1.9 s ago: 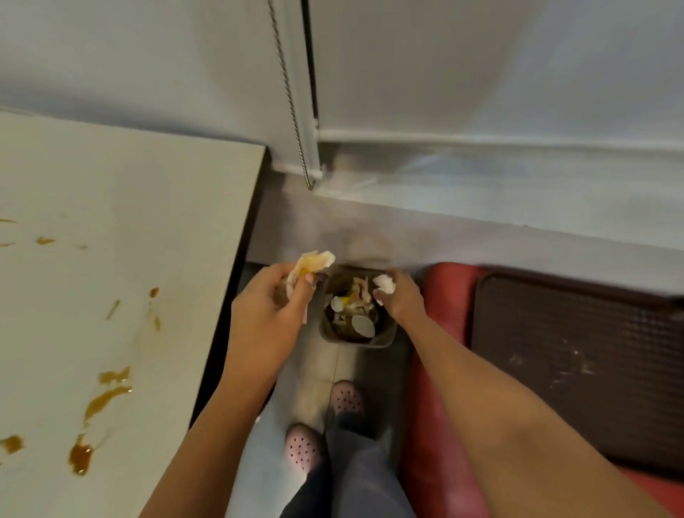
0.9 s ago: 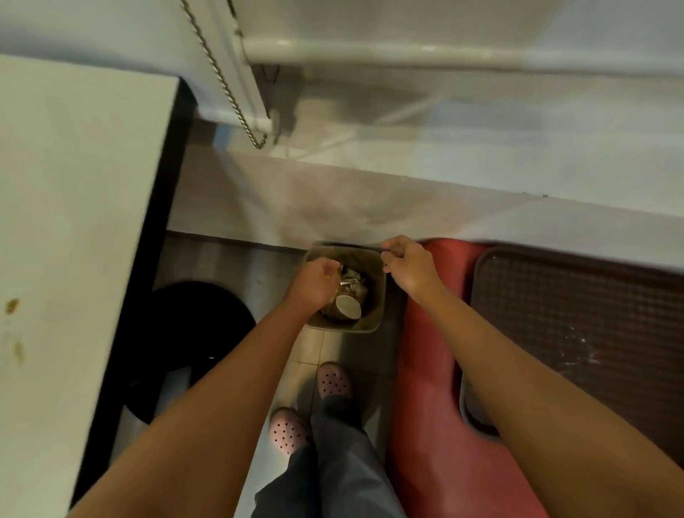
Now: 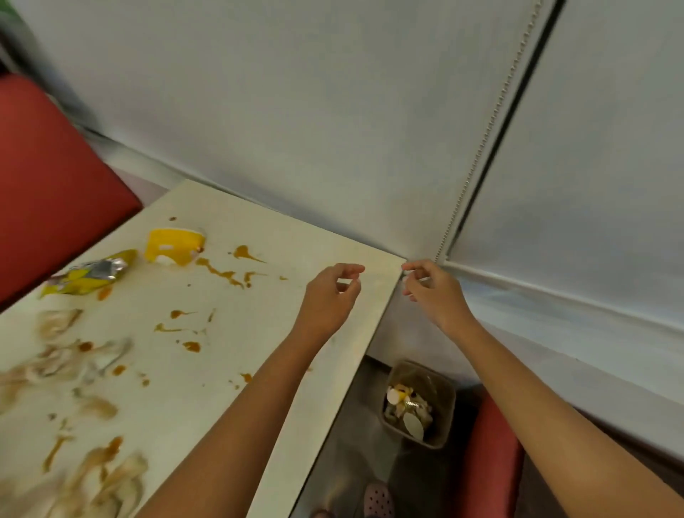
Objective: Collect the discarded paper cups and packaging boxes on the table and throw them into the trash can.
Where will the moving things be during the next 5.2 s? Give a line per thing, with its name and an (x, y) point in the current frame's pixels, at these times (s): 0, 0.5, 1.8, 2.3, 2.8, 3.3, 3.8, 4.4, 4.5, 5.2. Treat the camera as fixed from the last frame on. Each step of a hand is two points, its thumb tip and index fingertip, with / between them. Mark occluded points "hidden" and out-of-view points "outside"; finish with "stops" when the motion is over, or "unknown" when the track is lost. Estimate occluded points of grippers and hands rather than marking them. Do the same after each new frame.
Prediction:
yellow foil wrapper: (91, 274) (91, 274) (107, 271) (118, 277) (115, 265) (175, 272) (345, 263) (457, 315) (442, 336) (419, 404)
crushed yellow paper cup: (174, 246) (174, 246) (175, 253) (178, 253) (178, 247) (243, 242) (430, 309) (439, 389) (438, 395) hidden
left hand: (355, 275)/(362, 262) (172, 305)/(186, 292) (106, 281)/(75, 260) (106, 273)/(92, 264) (87, 268)/(80, 274) (144, 283)/(135, 293) (340, 271)/(328, 274) (470, 324)/(460, 330) (459, 341)/(450, 349) (433, 398)/(417, 377)
right hand: (406, 274)/(400, 266) (258, 271)/(247, 263) (168, 245)/(161, 236) (169, 251)/(164, 233) (168, 261)/(161, 247) (234, 262)/(230, 243) (422, 328)/(426, 315) (437, 392)/(440, 386) (432, 395)/(440, 388) (452, 405)/(459, 397)

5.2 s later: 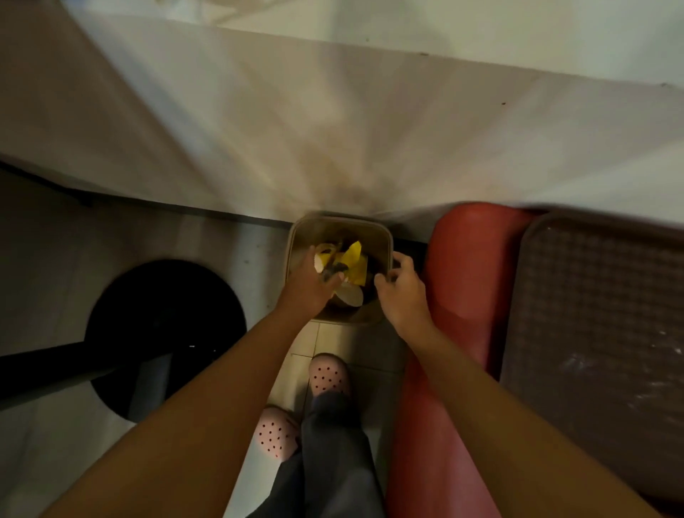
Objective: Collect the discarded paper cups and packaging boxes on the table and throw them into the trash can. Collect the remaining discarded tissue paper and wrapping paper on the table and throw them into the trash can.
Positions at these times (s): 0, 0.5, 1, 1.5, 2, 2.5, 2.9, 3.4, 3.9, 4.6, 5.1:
left hand: (344, 271)/(315, 242) (341, 264)/(323, 227) (203, 241)/(213, 165) unknown
right hand: (378, 271)/(391, 251) (377, 258)/(391, 230) (341, 237)/(349, 177) unknown

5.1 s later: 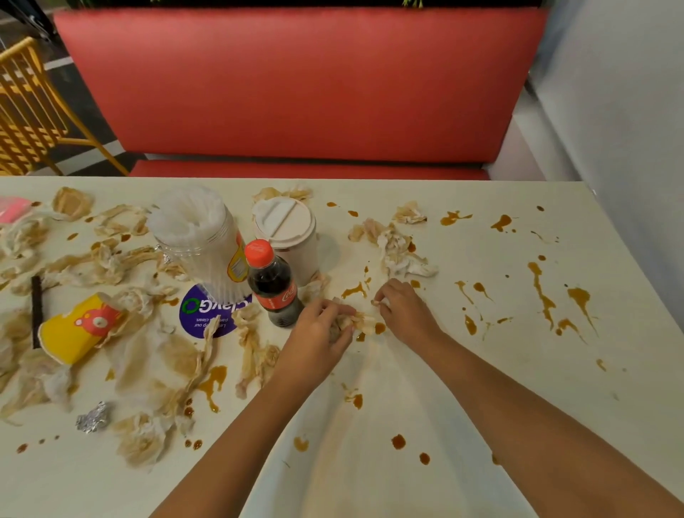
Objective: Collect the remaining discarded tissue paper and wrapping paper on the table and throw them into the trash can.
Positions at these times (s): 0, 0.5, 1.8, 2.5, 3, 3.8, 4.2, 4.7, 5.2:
crumpled brown-stained tissue: (347, 321) (350, 300) (344, 281) (491, 280) outside outside outside hidden hidden
bunch of stained tissue scraps: (383, 237) (397, 259) (374, 249) (603, 256) outside outside outside stops
left hand: (354, 323)/(355, 305) (355, 316)/(343, 290) (345, 281)/(347, 271) (505, 273)/(514, 264) outside outside outside outside outside
right hand: (381, 301)/(377, 298) (426, 289)/(416, 279) (385, 245)/(371, 242) (626, 252)/(632, 236) outside outside outside outside outside

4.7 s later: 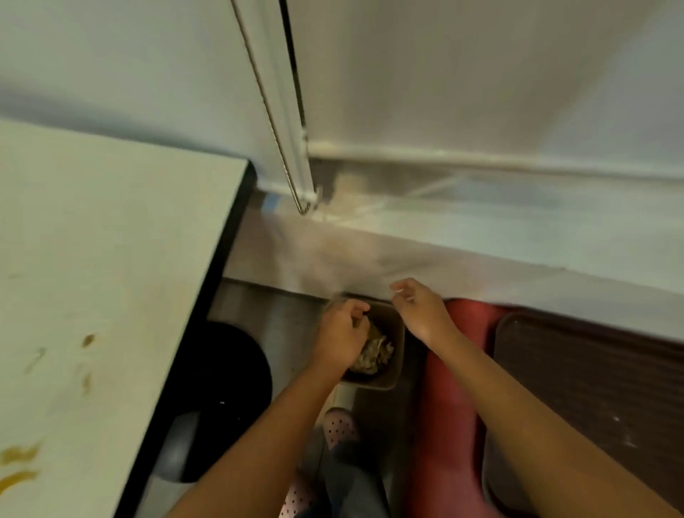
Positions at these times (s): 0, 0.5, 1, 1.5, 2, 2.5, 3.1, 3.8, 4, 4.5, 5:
left hand: (364, 317)/(368, 306) (225, 282)/(233, 252) unknown
right hand: (395, 294)/(389, 287) (340, 245)/(321, 227) unknown

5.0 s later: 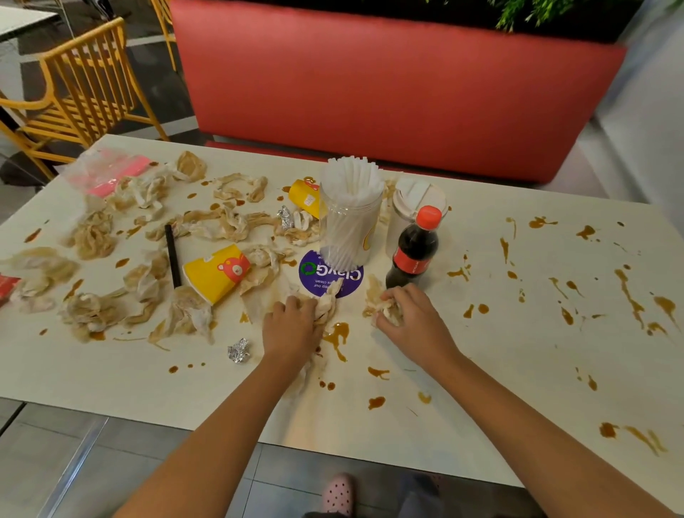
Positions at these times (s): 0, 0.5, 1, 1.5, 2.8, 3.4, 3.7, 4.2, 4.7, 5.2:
long twisted stained tissue: (383, 305) (367, 315) (425, 307) outside outside outside outside outside hidden hidden
large stained napkin: (315, 308) (289, 312) (359, 281) (621, 407) outside outside outside outside hidden hidden
left hand: (322, 319)/(312, 293) (284, 305)/(285, 278) (352, 280)/(361, 243) (644, 411)/outside outside outside outside outside (556, 392)/(582, 390) (339, 355)/(344, 342)
right hand: (373, 309)/(381, 291) (354, 318)/(359, 293) (406, 309)/(418, 290) outside outside outside outside outside (656, 437)/(663, 425) (420, 358)/(415, 348)

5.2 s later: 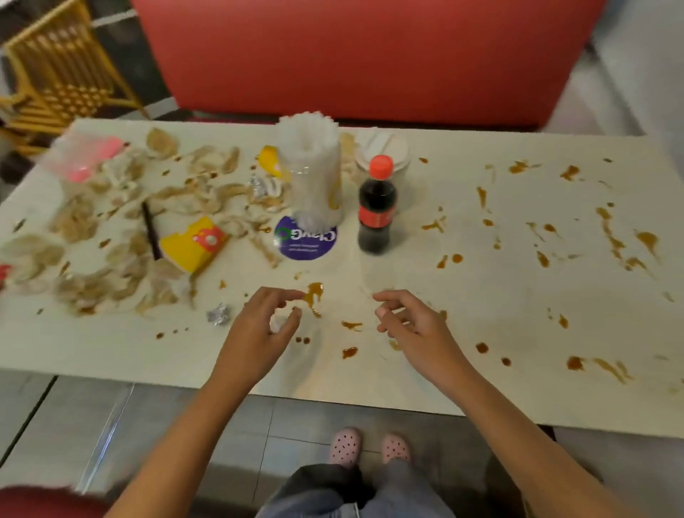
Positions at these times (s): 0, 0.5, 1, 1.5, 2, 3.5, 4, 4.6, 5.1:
round stained tissue wad: (280, 324) (269, 332) (254, 318) (147, 292) (182, 290) (179, 261) (364, 300) outside outside
small foil ball: (219, 314) (219, 314) (219, 314) (225, 322) (254, 292) (301, 230) (508, 315) outside outside
stained tissue strip: (249, 230) (249, 230) (249, 230) (249, 230) (249, 230) (283, 239) (470, 327) outside outside
left hand: (302, 308)/(307, 296) (276, 338)/(269, 314) (246, 324)/(252, 309) (145, 295)/(151, 279) (177, 300)/(177, 288) (185, 261)/(196, 251) (369, 299)/(384, 293) outside outside
right hand: (376, 304)/(370, 295) (355, 309)/(345, 305) (333, 291)/(324, 286) (214, 321)/(201, 304) (236, 291)/(232, 276) (275, 229)/(274, 211) (473, 290)/(479, 275) outside outside

